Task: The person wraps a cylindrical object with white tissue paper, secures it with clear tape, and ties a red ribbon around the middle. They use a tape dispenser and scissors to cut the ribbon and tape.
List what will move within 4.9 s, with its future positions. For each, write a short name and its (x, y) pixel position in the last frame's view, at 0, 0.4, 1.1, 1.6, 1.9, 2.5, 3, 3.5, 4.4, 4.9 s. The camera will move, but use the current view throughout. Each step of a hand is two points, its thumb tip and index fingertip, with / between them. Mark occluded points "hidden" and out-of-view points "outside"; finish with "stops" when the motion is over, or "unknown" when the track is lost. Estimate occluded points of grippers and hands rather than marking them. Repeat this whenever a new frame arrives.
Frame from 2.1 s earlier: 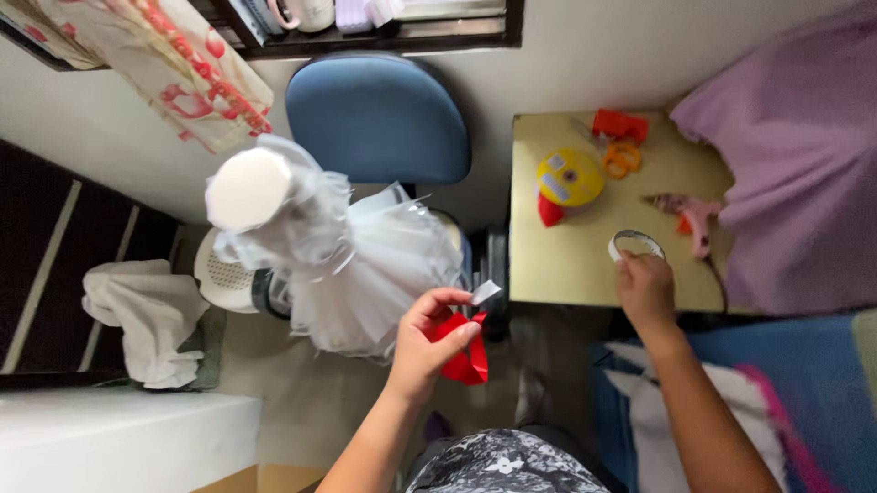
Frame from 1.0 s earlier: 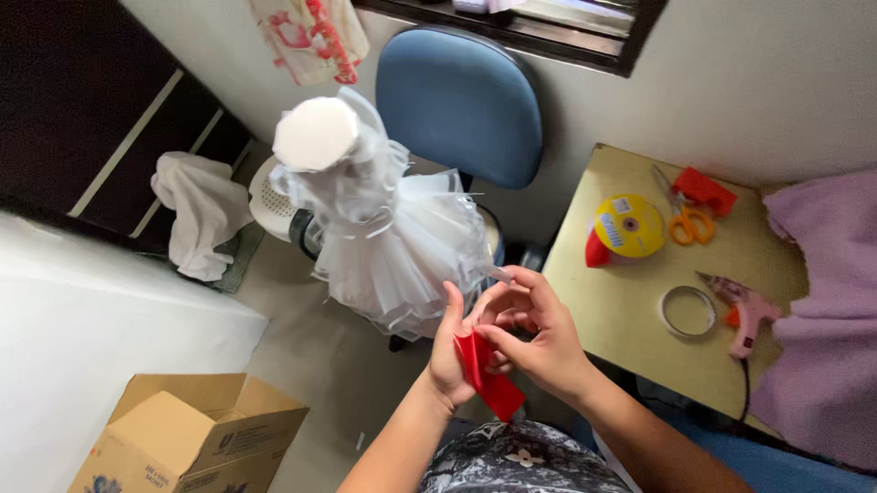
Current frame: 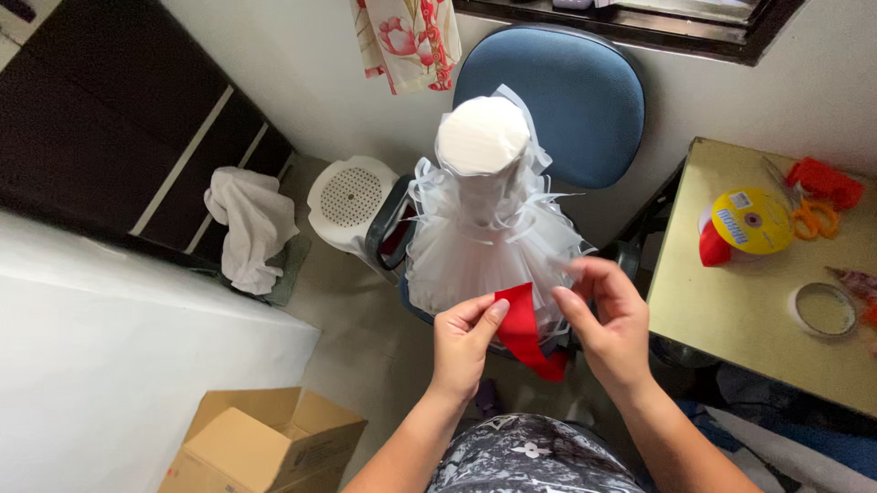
red ribbon strip: (522, 329) (523, 337) (535, 343) (543, 343) (539, 350) (519, 338) (539, 337) (665, 361) (827, 363) (721, 272)
small white piece of tape: (569, 271) (518, 302) (539, 302) (537, 307) (533, 307) (527, 309) (551, 300) (673, 316) (825, 315) (667, 151)
left hand: (501, 304)/(514, 293) (505, 312)/(519, 293) (524, 317)/(539, 297) (530, 324)/(537, 304) (527, 320)/(536, 313) (513, 308)/(520, 308) (538, 293)/(547, 303) (672, 355)/(697, 328) (827, 312)/(820, 314) (665, 146)/(659, 141)
right hand: (550, 299)/(560, 270) (532, 305)/(526, 303) (547, 305)/(540, 304) (540, 306)/(568, 316) (542, 313)/(541, 308) (535, 320)/(531, 320) (568, 324)/(563, 314) (678, 339)/(671, 330) (850, 341)/(839, 338) (754, 219)/(740, 220)

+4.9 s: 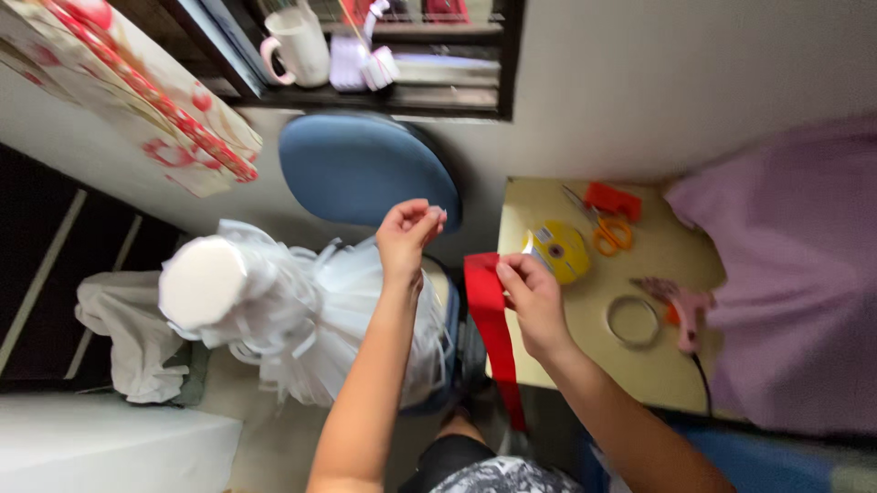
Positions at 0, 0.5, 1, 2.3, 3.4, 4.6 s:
red ribbon strip: (492, 322) (422, 200) (406, 149) (405, 405) (321, 344) (332, 313)
left hand: (431, 210)/(428, 204) (304, 61)/(300, 60) (297, 30)/(267, 8) (376, 419)/(374, 415) (298, 347)/(291, 340) (293, 337)/(282, 333)
right hand: (506, 267)/(498, 269) (421, 145)/(414, 146) (414, 107)/(409, 108) (397, 433)/(385, 374) (321, 348)/(330, 334) (324, 314)/(327, 298)

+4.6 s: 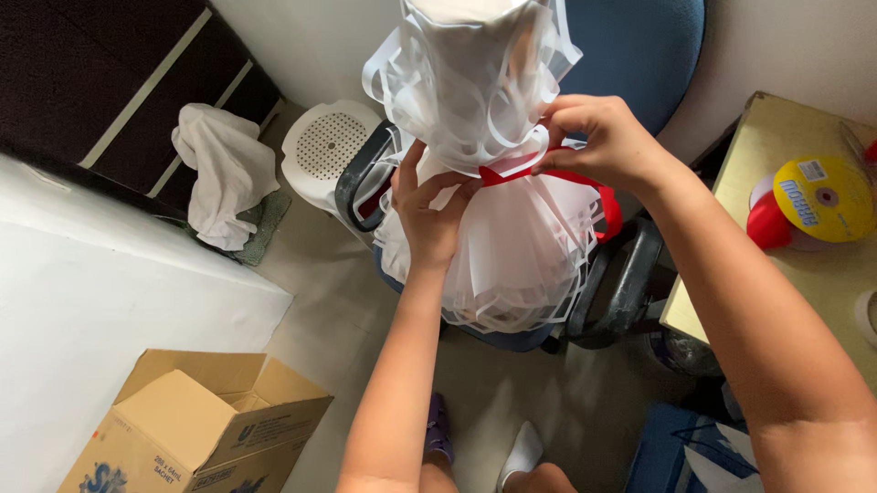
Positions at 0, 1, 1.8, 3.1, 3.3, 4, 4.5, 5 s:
red ribbon strip: (548, 171) (527, 157) (526, 169) (491, 252) (499, 217) (518, 183) (514, 183) (511, 176)
left hand: (478, 187)/(467, 177) (472, 185)/(458, 178) (483, 190)/(457, 181) (475, 243)/(477, 206) (470, 225)/(466, 190) (463, 203)/(463, 188) stops
right hand: (539, 169)/(555, 147) (531, 156)/(541, 140) (523, 178)/(529, 150) (498, 262)/(515, 259) (512, 233)/(534, 225) (516, 190)/(532, 164) (519, 188)/(542, 166) (528, 174)/(547, 158)

